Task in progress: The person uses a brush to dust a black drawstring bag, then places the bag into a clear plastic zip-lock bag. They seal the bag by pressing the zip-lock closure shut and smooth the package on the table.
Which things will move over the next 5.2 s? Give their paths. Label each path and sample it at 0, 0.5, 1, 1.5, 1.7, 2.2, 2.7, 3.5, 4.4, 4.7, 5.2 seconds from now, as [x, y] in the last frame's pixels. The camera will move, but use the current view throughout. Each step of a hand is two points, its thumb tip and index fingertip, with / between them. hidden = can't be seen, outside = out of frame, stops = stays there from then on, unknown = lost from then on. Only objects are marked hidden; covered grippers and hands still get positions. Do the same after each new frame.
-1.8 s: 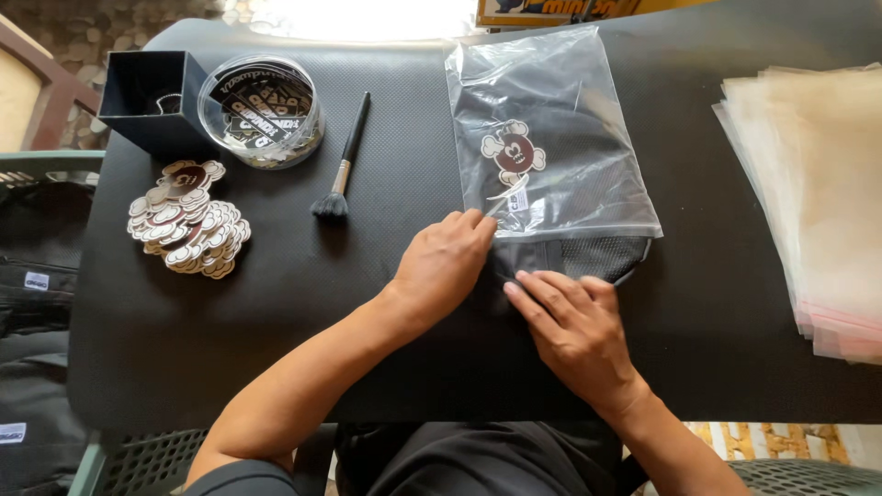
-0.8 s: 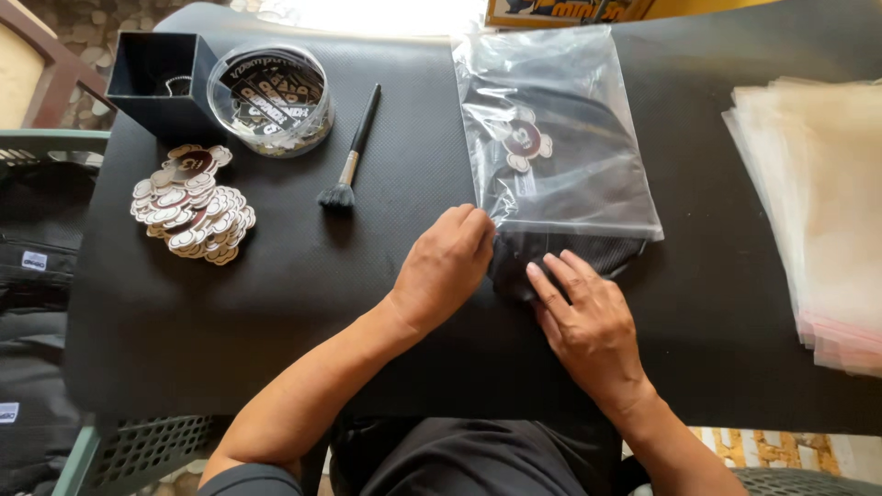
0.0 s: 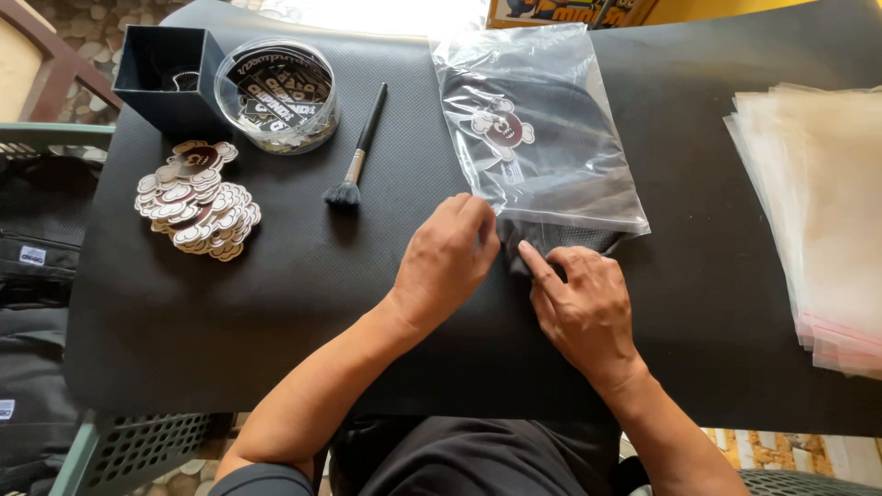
black fabric bag with cartoon tag: [544, 172] [535, 160] [520, 153] [516, 150] [515, 158] stops
clear plastic zip-lock bag: [536, 130] [531, 134] [520, 150] [520, 154] [519, 164] [517, 168] [515, 175] [516, 173] [516, 174] [519, 171] [528, 172]
left hand: [490, 223]/[486, 227] [481, 238]/[479, 247] [441, 250]/[442, 259] [447, 268]/[445, 277] [457, 278]/[454, 261] [466, 258]/[473, 259] [486, 260]/[502, 252] [440, 276]/[455, 269] [442, 289]/[425, 254] [447, 300]/[430, 257] [441, 295]/[432, 264]
right hand: [540, 274]/[522, 246] [530, 258]/[531, 246] [530, 263]/[522, 237] [543, 247]/[549, 242] [531, 259]/[542, 257] [519, 269]/[534, 269] [582, 276]/[574, 247] [611, 279]/[600, 265] [605, 247]/[616, 222] [420, 164]/[420, 158] [265, 118]/[282, 99]

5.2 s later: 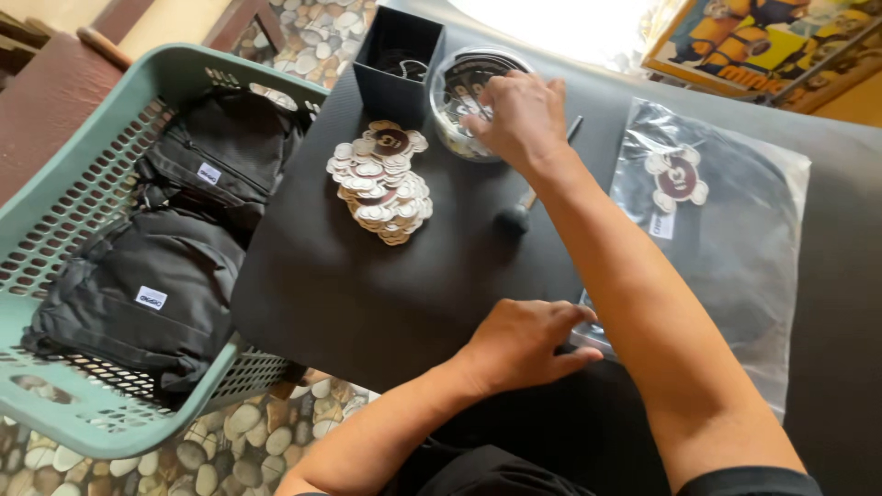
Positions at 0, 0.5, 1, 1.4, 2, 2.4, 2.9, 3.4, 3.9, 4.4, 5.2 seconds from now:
black fabric bag with cartoon tag: [710, 234] [710, 234] [710, 234] [710, 234] [710, 234] [710, 234] [710, 234] [697, 249] [697, 249] [691, 249] [705, 255]
clear plastic zip-lock bag: [703, 248] [703, 248] [703, 248] [687, 247] [693, 250] [694, 249] [670, 246] [668, 247] [666, 244] [663, 245] [670, 248]
rectangular black sticker with white lettering: hidden [468, 95] [730, 217] [708, 419] [722, 344] [730, 303] [731, 303] [725, 300] [722, 300] [714, 300] [731, 309]
left hand: [595, 354]/[587, 317] [593, 352]/[584, 317] [639, 369]/[650, 337] [714, 344]/[708, 339] [743, 357]/[736, 349] [705, 369]/[706, 370] [597, 347]/[628, 346] [593, 334]/[577, 343] [587, 332]/[569, 349] [573, 331]/[556, 333] [716, 412]/[725, 401]
right hand: [463, 119]/[482, 105] [482, 105]/[484, 101] [736, 259]/[743, 234] [730, 443]/[706, 420] [688, 340]/[713, 296] [689, 369]/[725, 338] [801, 407]/[812, 383] [792, 401]/[791, 389] [782, 404]/[787, 381] [777, 405]/[801, 378] [777, 406]/[797, 391]

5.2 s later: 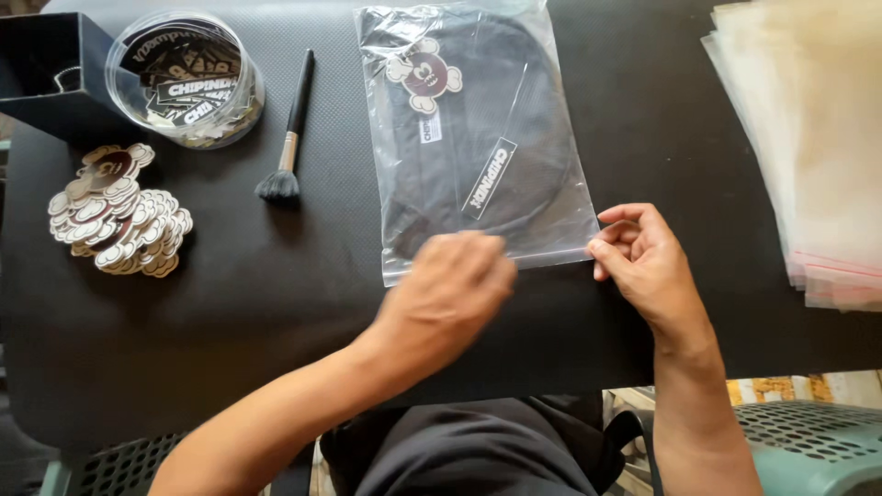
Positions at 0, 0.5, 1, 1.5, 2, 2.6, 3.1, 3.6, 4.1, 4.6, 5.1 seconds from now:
left hand: [504, 282]/[505, 268] [582, 261]/[583, 258] [577, 254]/[568, 263] [575, 250]/[569, 261] [570, 250]/[564, 255] [564, 252]/[559, 256] [553, 253]/[551, 253] [555, 258]/[549, 266] [551, 270]/[541, 261] [564, 298]/[547, 256] [542, 290]/[522, 255]
right hand: [593, 242]/[603, 220] [593, 242]/[604, 214] [598, 236]/[606, 212] [586, 239]/[594, 202] [588, 238]/[602, 188] [592, 224]/[586, 245] [583, 235]/[585, 257] [585, 239]/[583, 258] [591, 246]/[596, 250] [576, 267]/[565, 247] [577, 269]/[564, 249]

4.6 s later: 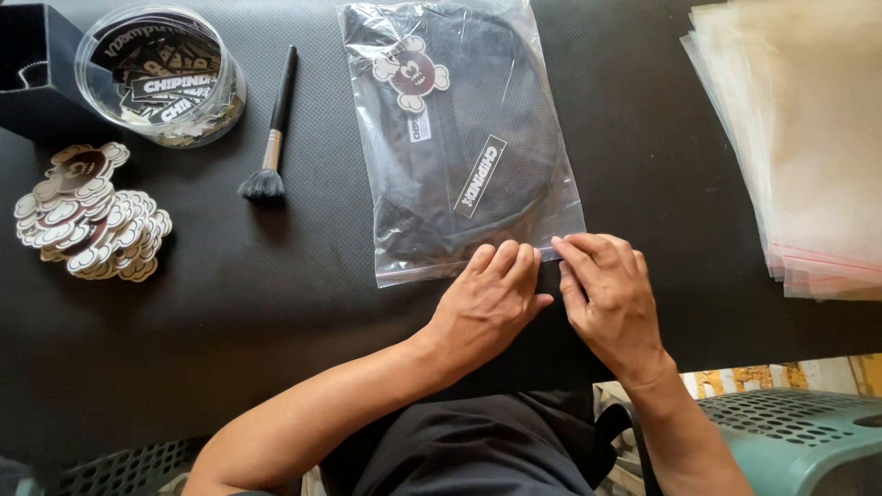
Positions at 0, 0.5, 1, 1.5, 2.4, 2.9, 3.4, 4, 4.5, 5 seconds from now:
left hand: [553, 294]/[535, 253] [531, 287]/[511, 252] [495, 264]/[498, 247] [499, 260]/[496, 259] [490, 264]/[494, 260] [504, 266]/[507, 254] [510, 267]/[511, 266] [513, 268]/[510, 264] [541, 276]/[520, 264] [536, 284]/[519, 267]
right hand: [564, 264]/[553, 243] [565, 266]/[552, 246] [564, 264]/[553, 246] [563, 267]/[550, 246] [564, 277]/[539, 248] [564, 272]/[538, 247] [566, 269]/[542, 243] [568, 270]/[544, 249] [565, 276]/[542, 248] [565, 273]/[536, 250]

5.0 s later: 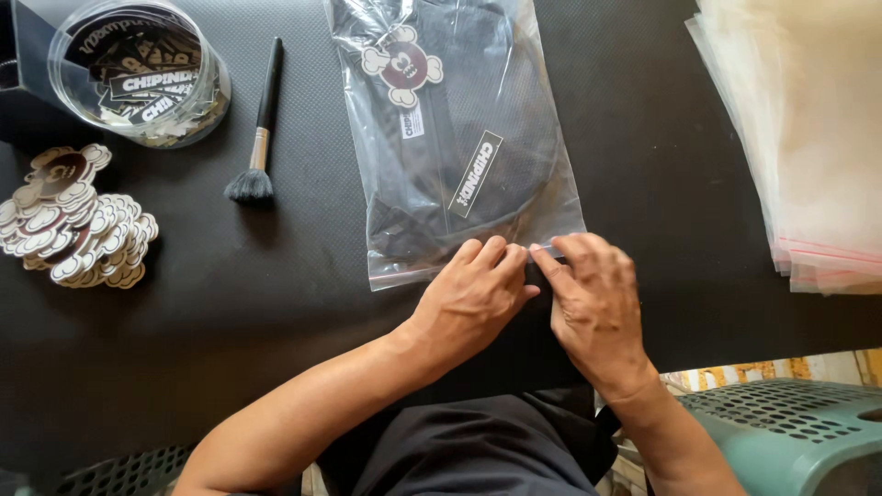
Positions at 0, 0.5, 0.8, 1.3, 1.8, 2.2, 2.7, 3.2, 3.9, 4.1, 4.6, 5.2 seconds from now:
left hand: [534, 285]/[516, 267] [529, 296]/[519, 261] [521, 293]/[516, 267] [516, 291]/[515, 271] [532, 257]/[529, 248] [552, 247]/[551, 244] [526, 249]/[524, 251] [524, 247]/[524, 252] [526, 248]/[526, 249] [529, 247]/[528, 248] [515, 248]/[509, 254] [512, 246]/[507, 256]
right hand: [563, 273]/[533, 250] [553, 275]/[526, 250] [555, 263]/[542, 240] [575, 235]/[593, 241] [583, 229]/[595, 209] [587, 225]/[596, 210] [584, 230]/[588, 219] [560, 241]/[556, 236] [558, 239]/[557, 239] [558, 241]/[556, 241] [563, 240]/[560, 232] [566, 238]/[568, 234]

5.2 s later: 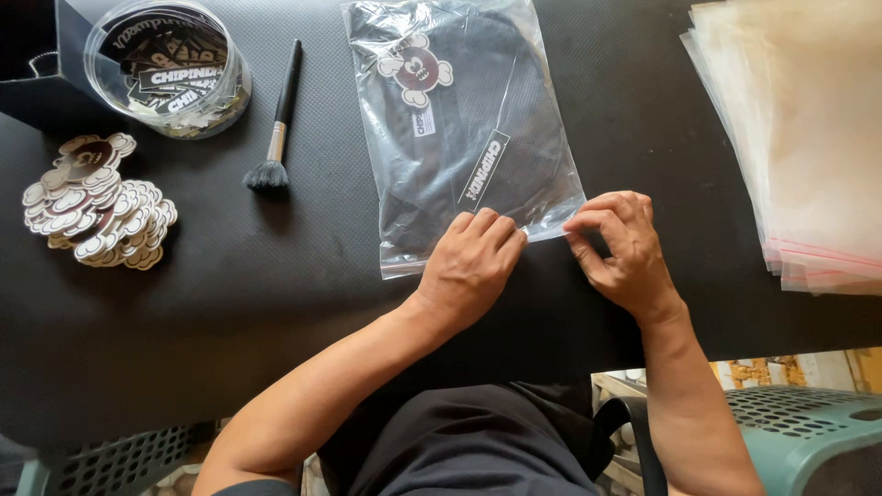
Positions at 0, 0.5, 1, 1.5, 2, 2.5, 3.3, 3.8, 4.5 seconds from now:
left hand: [516, 235]/[510, 246] [517, 233]/[511, 244] [520, 233]/[512, 244] [517, 236]/[514, 241] [504, 240]/[501, 247] [499, 239]/[496, 245] [533, 240]/[534, 237] [553, 236]/[547, 243] [550, 241]/[545, 244]
right hand: [566, 231]/[569, 227] [566, 234]/[567, 225] [548, 235]/[546, 229] [549, 233]/[544, 235] [551, 231]/[547, 226] [560, 237]/[549, 217] [560, 236]/[556, 223] stops

